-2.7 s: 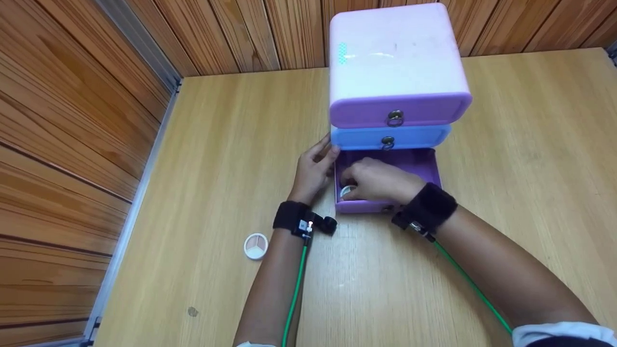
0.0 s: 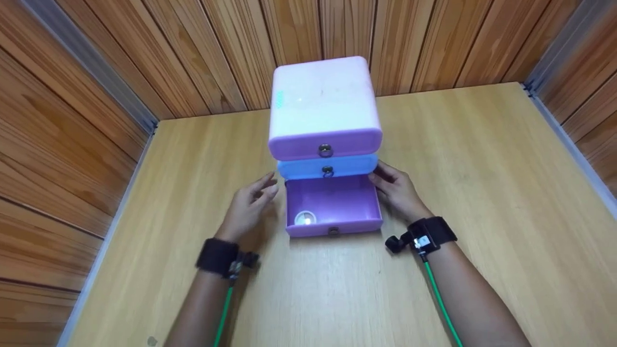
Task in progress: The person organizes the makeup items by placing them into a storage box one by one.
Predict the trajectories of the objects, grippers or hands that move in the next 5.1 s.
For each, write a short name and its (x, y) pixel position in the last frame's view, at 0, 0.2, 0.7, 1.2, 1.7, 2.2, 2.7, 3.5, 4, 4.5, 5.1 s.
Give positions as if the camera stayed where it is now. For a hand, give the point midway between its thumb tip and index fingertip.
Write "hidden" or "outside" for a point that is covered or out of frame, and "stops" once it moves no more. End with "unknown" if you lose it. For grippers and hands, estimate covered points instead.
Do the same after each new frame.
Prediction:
small round white concealer pot: hidden hidden hidden (227, 264) (239, 248) (274, 219) (331, 195) (372, 188) (391, 184) (384, 197) (382, 203)
left hand: (280, 180) (275, 198) (247, 256) (235, 269) (242, 251) (269, 221) (312, 210) (358, 209) (372, 209) (371, 216) (371, 218)

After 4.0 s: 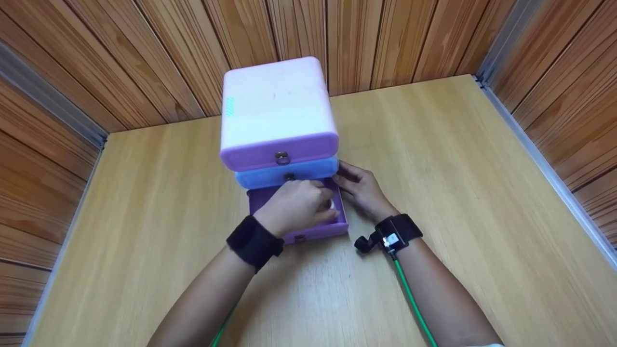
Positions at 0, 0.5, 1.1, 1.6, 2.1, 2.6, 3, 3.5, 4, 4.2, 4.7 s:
small round white concealer pot: (329, 204) (329, 214) (331, 218) (323, 222) (311, 227) stops
purple drawer with ring pull: (299, 217) (299, 217) (299, 217) (299, 217) (299, 217) (299, 217) (299, 217) (299, 217) (299, 214) (296, 208) (296, 199)
left hand: (336, 213) (337, 219) (338, 221) (338, 219) (313, 209) (285, 235) (291, 258) (305, 251) (314, 249) (309, 242) (306, 224)

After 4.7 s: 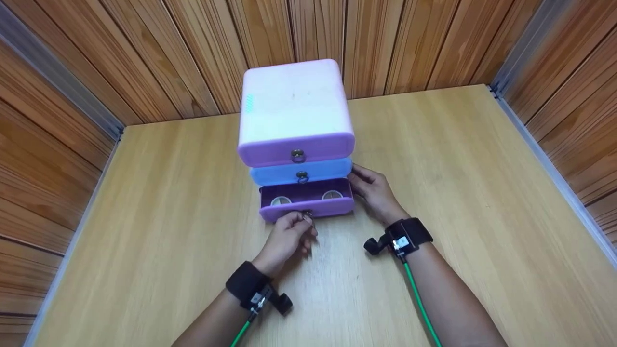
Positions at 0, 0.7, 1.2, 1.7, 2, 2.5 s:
left hand: (316, 224) (314, 205) (315, 203) (307, 204) (284, 186) (248, 178)

